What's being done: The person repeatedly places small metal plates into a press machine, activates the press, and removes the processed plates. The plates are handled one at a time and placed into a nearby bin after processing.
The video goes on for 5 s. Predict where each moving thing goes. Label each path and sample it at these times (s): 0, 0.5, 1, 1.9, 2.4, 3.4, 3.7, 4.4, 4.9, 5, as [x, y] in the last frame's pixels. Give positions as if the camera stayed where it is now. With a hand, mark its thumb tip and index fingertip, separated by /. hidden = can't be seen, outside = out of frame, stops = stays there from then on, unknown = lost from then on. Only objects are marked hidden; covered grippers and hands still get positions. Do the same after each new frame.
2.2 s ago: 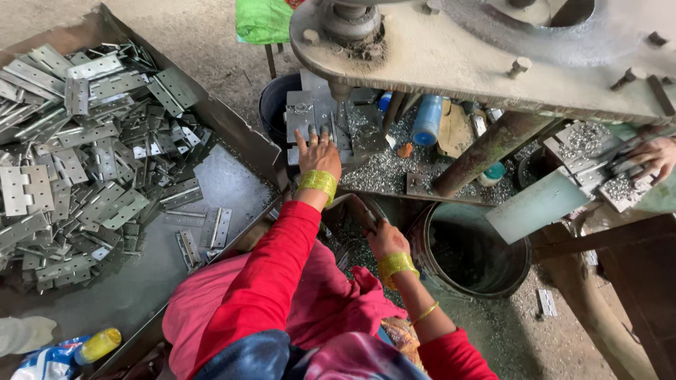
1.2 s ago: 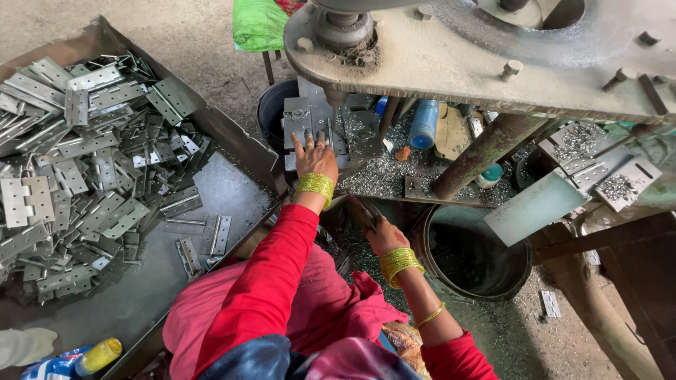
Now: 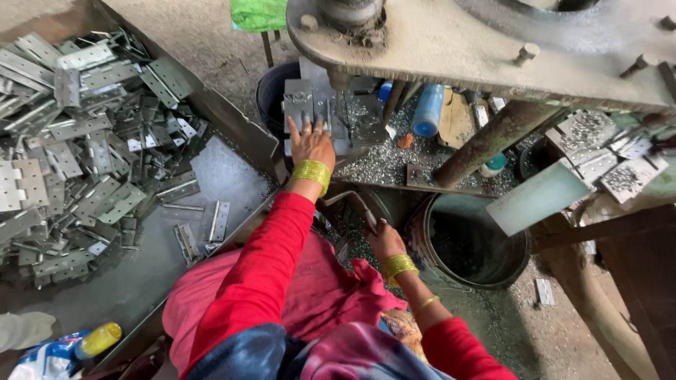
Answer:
bent metal press lever: [363, 208] [363, 207] [363, 210] [357, 160] [356, 168] [352, 189] [355, 194] [351, 179] stops
steel hinge with holes: [322, 116] [321, 104] [320, 99] [322, 93] stops
steel hinge with holes: [187, 242] [187, 242] [187, 242] [186, 233] [179, 219] [324, 125] [325, 127] [299, 127] [294, 116] [270, 123]
left hand: [326, 146]/[325, 136] [330, 132]/[325, 120] [325, 127]/[321, 116] [211, 228]/[184, 220] [184, 218]/[168, 219] [339, 143]/[322, 127] [330, 148]/[320, 131] [290, 139]/[289, 124] [284, 119]/[278, 110] [262, 119]/[258, 114]
right hand: [365, 226]/[376, 227] [366, 228]/[378, 224] [364, 233]/[378, 228] [372, 159]/[383, 158] [368, 175]/[377, 172] [356, 202]/[370, 186] [360, 215]/[374, 201] [352, 202]/[370, 192] [356, 202]/[372, 190] [360, 203]/[374, 192]

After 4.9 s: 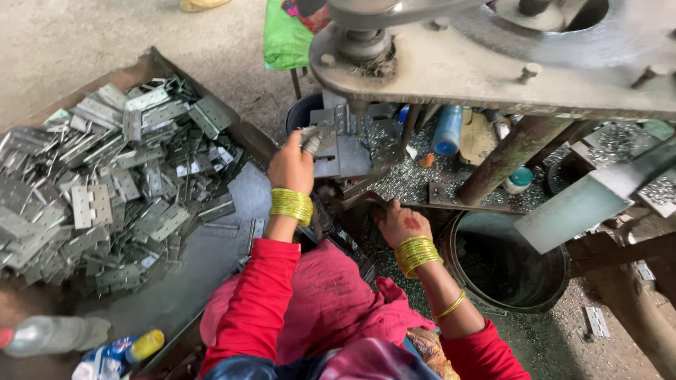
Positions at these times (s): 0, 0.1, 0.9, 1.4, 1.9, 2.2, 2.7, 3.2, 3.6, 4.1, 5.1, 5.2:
bent metal press lever: [376, 199] [377, 199] [383, 201] [383, 210] [374, 202] [385, 227] [385, 225] [385, 221] [381, 214] [382, 219] stops
steel hinge with holes: [318, 139] [297, 146] [268, 227] [351, 162] [346, 149] [346, 148] [345, 139] [342, 133] [343, 128] stops
left hand: [310, 143]/[305, 135] [291, 144]/[287, 140] [262, 228]/[264, 223] [368, 186]/[364, 163] [358, 167]/[343, 155] [360, 167]/[344, 158] [355, 162]/[346, 148] [347, 160]/[344, 151] [347, 156]/[343, 143] [343, 151]/[341, 139] [347, 150]/[345, 139] [347, 152]/[345, 143]
right hand: [380, 220]/[395, 209] [384, 221]/[398, 210] [392, 224]/[406, 207] [387, 229]/[402, 213] [377, 222]/[396, 211] [390, 248]/[403, 240] [389, 245]/[401, 242] [387, 241]/[401, 239] [385, 234]/[399, 228] [386, 240]/[397, 231] [390, 250]/[399, 249] [391, 246]/[400, 243]

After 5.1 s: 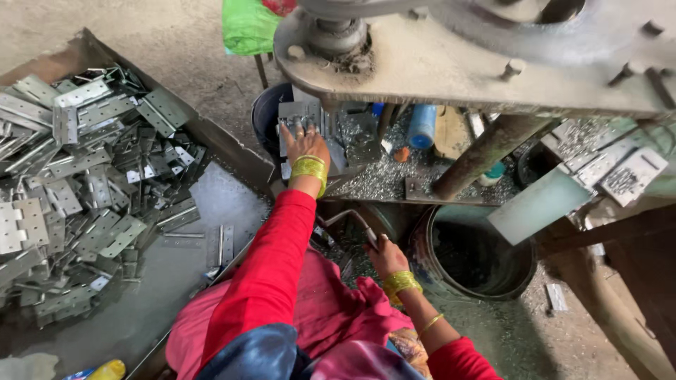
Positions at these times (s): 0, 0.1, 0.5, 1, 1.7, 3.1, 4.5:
bent metal press lever: [361, 222] [362, 219] [353, 202] [352, 201] [351, 204] [358, 207] [360, 220]
steel hinge with holes: [316, 121] [315, 122] [321, 138] [327, 153] [324, 161] [316, 142] [316, 144]
left hand: [320, 146]/[317, 134] [320, 148]/[317, 138] [322, 194]/[319, 164] [323, 178]/[321, 161] [320, 184]/[319, 169] [320, 164]/[314, 153] [320, 172]/[316, 165]
right hand: [367, 246]/[377, 244] [369, 242]/[377, 238] [358, 215]/[372, 209] [355, 218]/[368, 208] [350, 220]/[364, 205] [359, 224]/[374, 219] [363, 246]/[374, 242]

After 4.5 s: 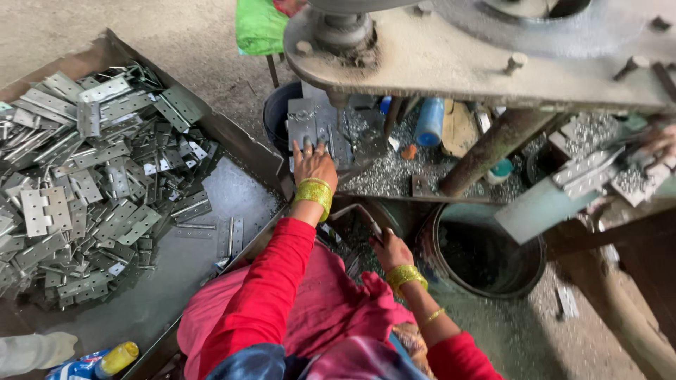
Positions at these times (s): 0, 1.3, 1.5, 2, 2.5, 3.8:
bent metal press lever: [368, 216] [366, 208] [371, 219] [378, 179] [369, 174] [373, 158]
steel hinge with holes: [324, 139] [322, 115] [321, 113] [316, 109] stops
steel hinge with holes: [190, 207] [190, 207] [190, 207] [190, 207] hidden [216, 226]
left hand: [328, 168]/[325, 161] [327, 147]/[325, 140] [333, 138]/[330, 129] [248, 233]/[232, 220] [216, 208]/[213, 198] [222, 227]/[207, 227]
right hand: [369, 242]/[380, 239] [373, 232]/[382, 226] [374, 243]/[384, 238] [397, 199]/[406, 189] [384, 178]/[392, 171] [388, 152]/[397, 148]

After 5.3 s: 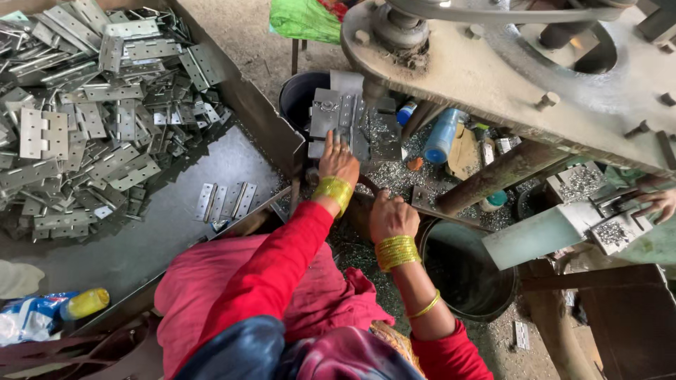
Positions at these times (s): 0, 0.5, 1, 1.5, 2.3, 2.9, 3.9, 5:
bent metal press lever: [369, 185] [371, 216] [373, 212] [374, 211] [370, 215] [371, 214] [365, 189] [367, 199]
steel hinge with holes: [346, 142] [347, 133] [346, 124] [347, 119] [347, 110] [348, 107] [344, 146] [348, 122]
left hand: [353, 160]/[345, 152] [351, 159]/[347, 148] [350, 154]/[349, 142] [351, 155]/[346, 136] [352, 146]/[349, 130] [349, 135]/[347, 122] [344, 167]/[344, 152] [355, 148]/[349, 141]
right hand: [381, 201]/[385, 203] [373, 238]/[383, 237] [373, 236]/[383, 231] [376, 232]/[385, 229] [372, 238]/[381, 237] [372, 239]/[381, 238] [382, 195]/[387, 188] [377, 221]/[388, 217]

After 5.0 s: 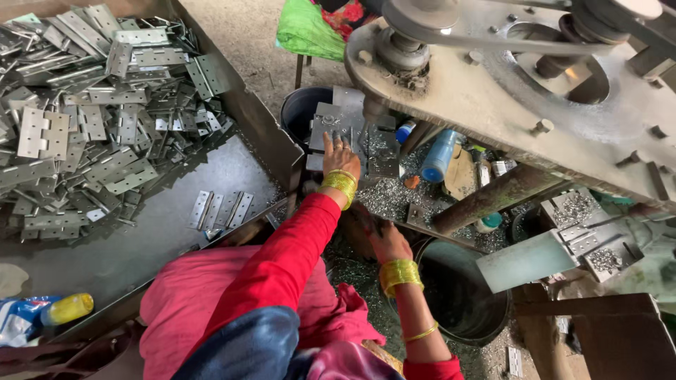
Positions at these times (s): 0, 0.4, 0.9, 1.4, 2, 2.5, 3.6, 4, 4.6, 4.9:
bent metal press lever: [363, 214] [368, 227] [366, 229] [365, 228] [363, 224] [359, 233] [358, 236] [359, 215] [361, 221] [360, 234]
left hand: [353, 163]/[348, 156] [348, 166]/[345, 162] [348, 164]/[346, 154] [347, 163]/[345, 154] [347, 163]/[344, 160] [347, 161]/[342, 152] [345, 152]/[340, 144] [342, 171]/[339, 162] [343, 153]/[340, 145] [344, 153]/[343, 139]
right hand: [372, 237]/[383, 233] [369, 245]/[379, 242] [366, 249]/[377, 248] [365, 249]/[376, 248] [366, 244]/[377, 245] [362, 254]/[372, 252] [356, 259]/[367, 258] [366, 234]/[377, 229] [361, 241]/[376, 235] [360, 260]/[370, 257]

